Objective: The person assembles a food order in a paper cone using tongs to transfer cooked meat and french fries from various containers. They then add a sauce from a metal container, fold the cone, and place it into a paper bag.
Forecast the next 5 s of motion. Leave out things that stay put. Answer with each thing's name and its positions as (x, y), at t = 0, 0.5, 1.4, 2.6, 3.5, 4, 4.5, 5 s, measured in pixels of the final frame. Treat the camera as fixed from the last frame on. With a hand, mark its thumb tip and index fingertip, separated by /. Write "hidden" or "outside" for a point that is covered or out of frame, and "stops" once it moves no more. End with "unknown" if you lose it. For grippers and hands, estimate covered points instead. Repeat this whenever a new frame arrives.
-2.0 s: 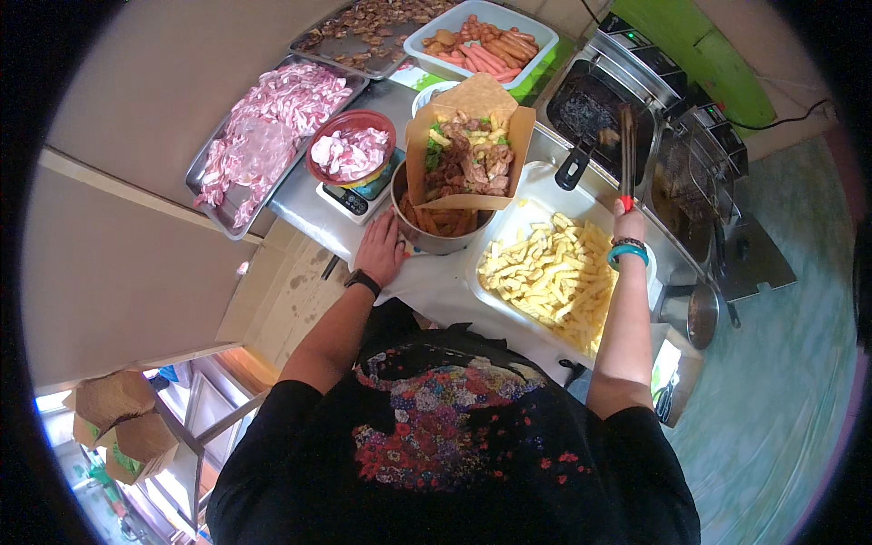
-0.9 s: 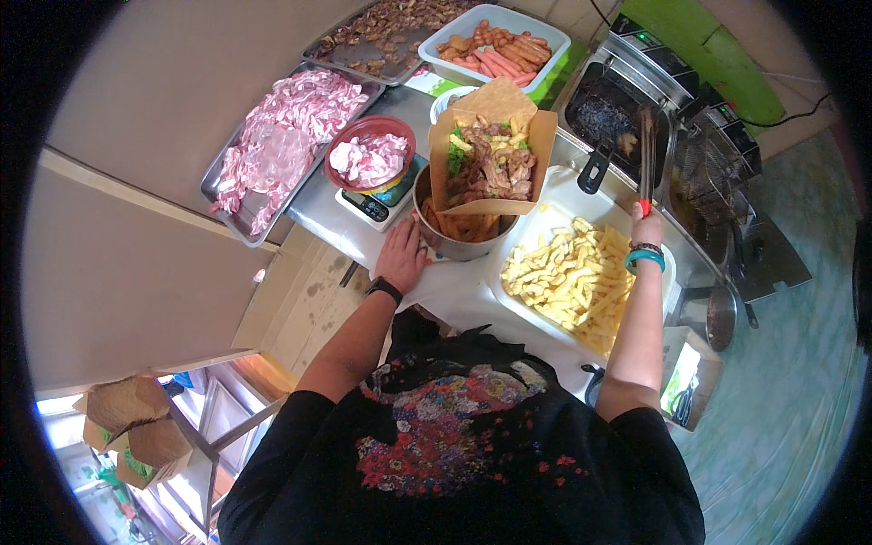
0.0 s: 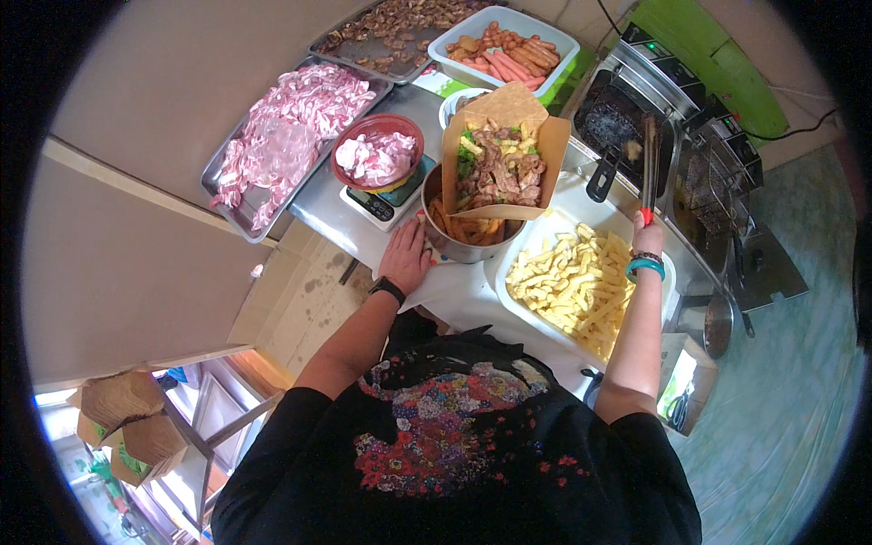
metal tongs with red handle: (650, 169) (704, 151) (617, 105) (542, 99) (617, 103) stops
clump of cooked meat: hidden hidden hidden hidden (521, 160) (523, 137) (516, 132) (519, 131)
right hand: (638, 209)/(640, 228) (690, 210)/(691, 210) (696, 69)/(667, 41) (575, 51)/(570, 41) (705, 67)/(681, 46) (714, 82)/(715, 76) (717, 91)/(720, 86) (720, 96)/(720, 96)

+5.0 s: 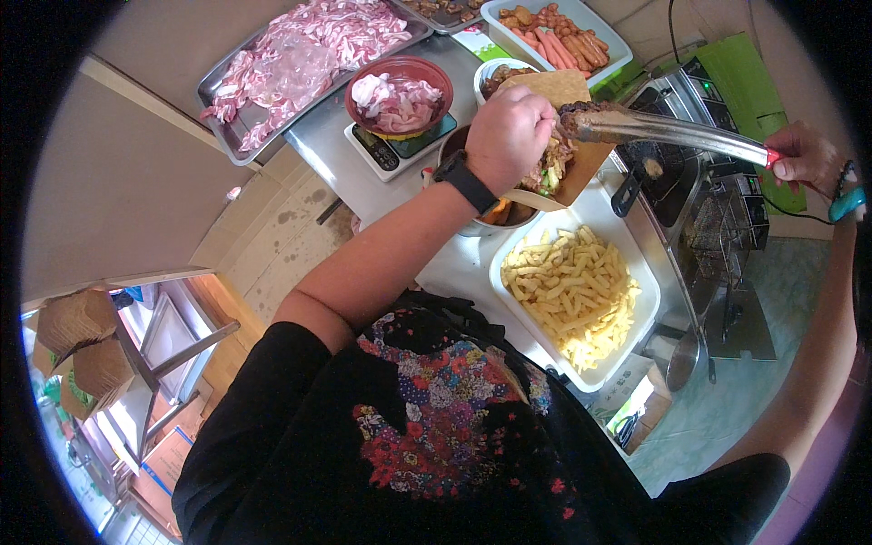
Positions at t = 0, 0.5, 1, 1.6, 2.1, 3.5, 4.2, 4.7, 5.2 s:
metal tongs with red handle: (680, 132) (681, 133) (681, 132) (683, 136) (679, 139) (688, 149) stops
left hand: (546, 119)/(543, 119) (548, 121)/(544, 110) (547, 122)/(557, 98) (542, 110)/(540, 91) (516, 114)/(518, 119) (546, 112)/(559, 78) (553, 116)/(549, 106) (556, 112)/(552, 107) (559, 117)/(554, 112)
right hand: (777, 173)/(771, 168) (778, 178)/(773, 174) (777, 179)/(770, 171) (776, 182)/(776, 181) (769, 189)/(761, 180) (772, 201)/(762, 189) (769, 200)/(759, 189) (768, 206)/(758, 196) (767, 207)/(761, 200)

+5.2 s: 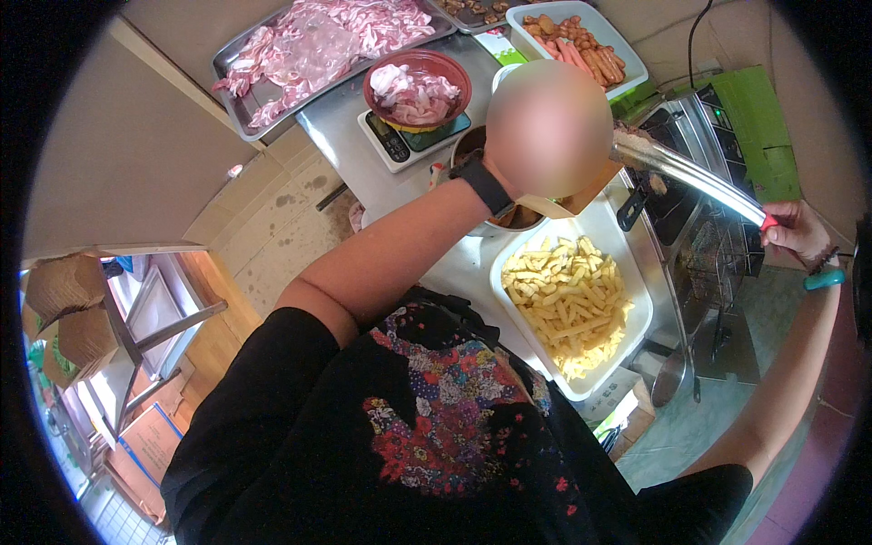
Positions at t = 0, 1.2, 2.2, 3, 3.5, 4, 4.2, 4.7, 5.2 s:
metal tongs with red handle: (696, 174) (694, 174) (684, 210) (583, 239) (573, 237) (571, 240) (576, 241) stops
clump of cooked meat: hidden hidden hidden (596, 121) (597, 130) (600, 133) (602, 141) (607, 146) (608, 147)
left hand: (579, 127)/(575, 122) (573, 132)/(582, 120) (579, 182)/(573, 177) (574, 307)/(577, 296) (560, 298)/(562, 292) stops
right hand: (767, 235)/(762, 228) (767, 238)/(756, 226) (721, 285)/(707, 270) (555, 325)/(557, 305) (541, 323)/(547, 302) (676, 197)/(684, 178) (651, 166)/(657, 142) (643, 159)/(648, 142) (649, 157)/(654, 150)

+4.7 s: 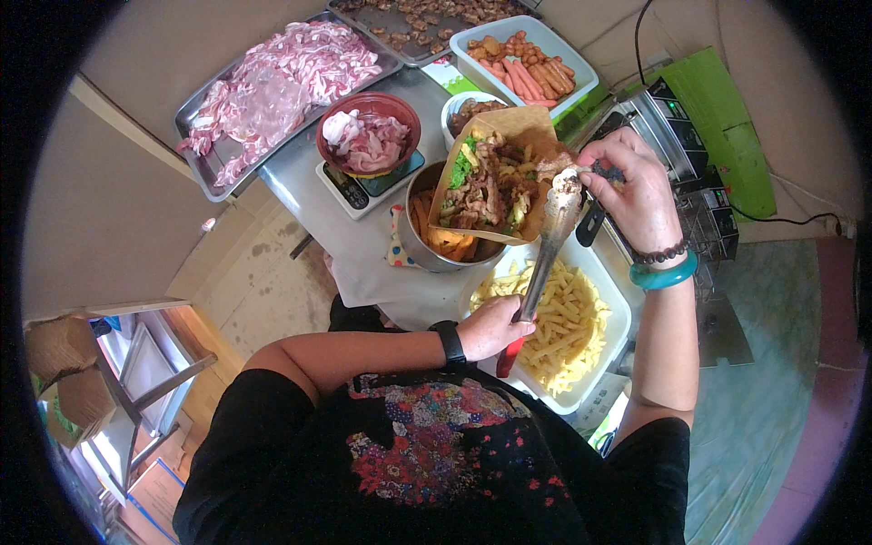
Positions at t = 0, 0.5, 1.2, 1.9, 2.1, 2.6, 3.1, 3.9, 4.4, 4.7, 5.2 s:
clump of cooked meat: (559, 163) (560, 164) (566, 164) (572, 166) (569, 164) (567, 164) (568, 167) (575, 160) (571, 161) (571, 163) (577, 166)
right hand: (589, 178)/(592, 160) (595, 175)/(599, 167) (606, 170)/(609, 163) (606, 168)/(609, 158) (613, 156)/(621, 144) (612, 164)/(615, 157) (603, 169)/(606, 160) (605, 148)/(611, 138) (605, 160)/(608, 152) stops

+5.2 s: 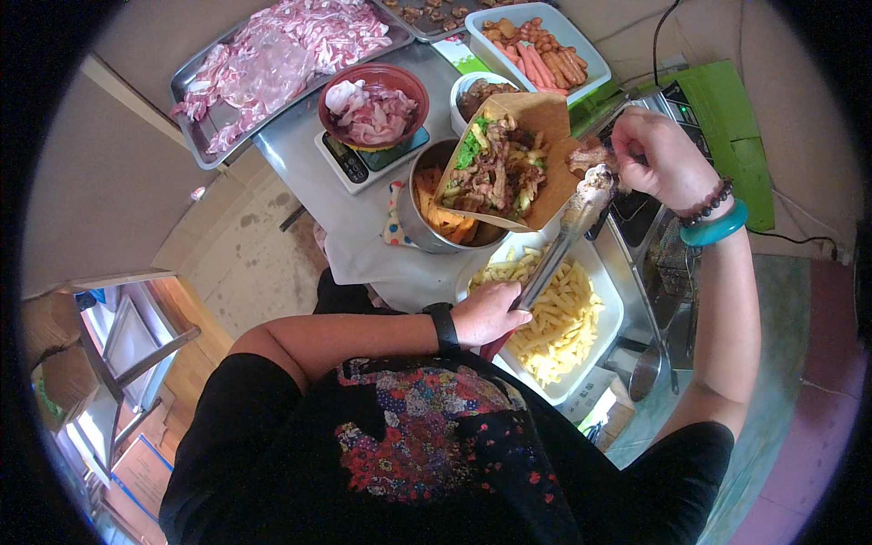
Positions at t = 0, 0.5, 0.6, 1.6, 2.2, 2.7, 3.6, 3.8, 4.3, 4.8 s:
clump of cooked meat: (589, 158) (579, 148) (582, 150) (589, 157) (588, 159) (587, 153) (574, 132) (570, 130) (569, 134) hidden
left hand: (524, 315)/(517, 304) (523, 313)/(518, 302) (523, 313)/(519, 303) (526, 316)/(514, 305) (526, 316)/(511, 305) (522, 314)/(515, 302) (527, 312)/(527, 302) (534, 316)/(535, 303) (566, 183)/(570, 169) (590, 149)/(589, 137)
right hand: (625, 160)/(630, 147) (646, 142)/(650, 144) (648, 142)/(652, 145) (635, 164)/(635, 153) (626, 161)/(633, 150) (637, 152)/(641, 148) (501, 328)/(523, 292) (508, 321)/(533, 294) (532, 315)/(544, 302) (536, 317)/(550, 303)

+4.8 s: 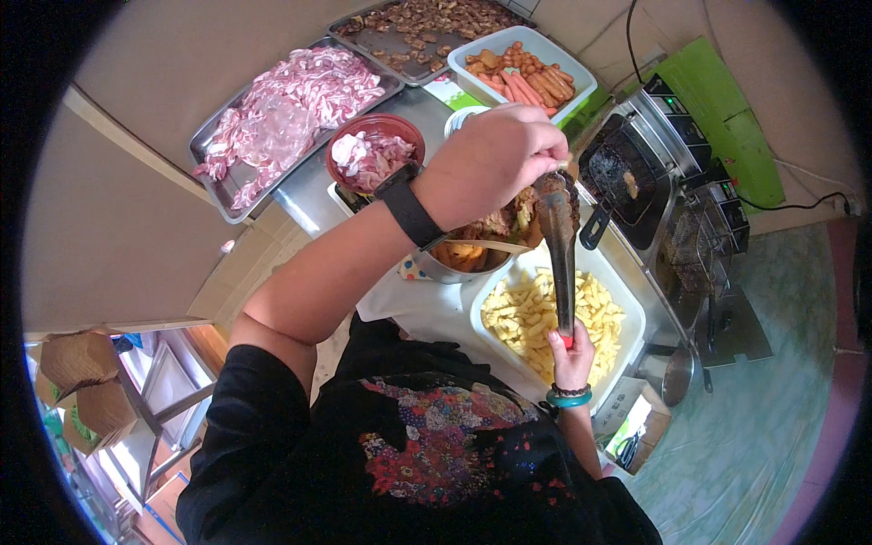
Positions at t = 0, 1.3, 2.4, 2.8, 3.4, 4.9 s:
metal tongs with red handle: (563, 266) (557, 272) (557, 279) stops
left hand: (553, 162)/(551, 150) (529, 160)/(528, 154) (538, 178)/(538, 169) (536, 178)/(537, 172) (527, 175)/(524, 166) (529, 183)/(528, 176)

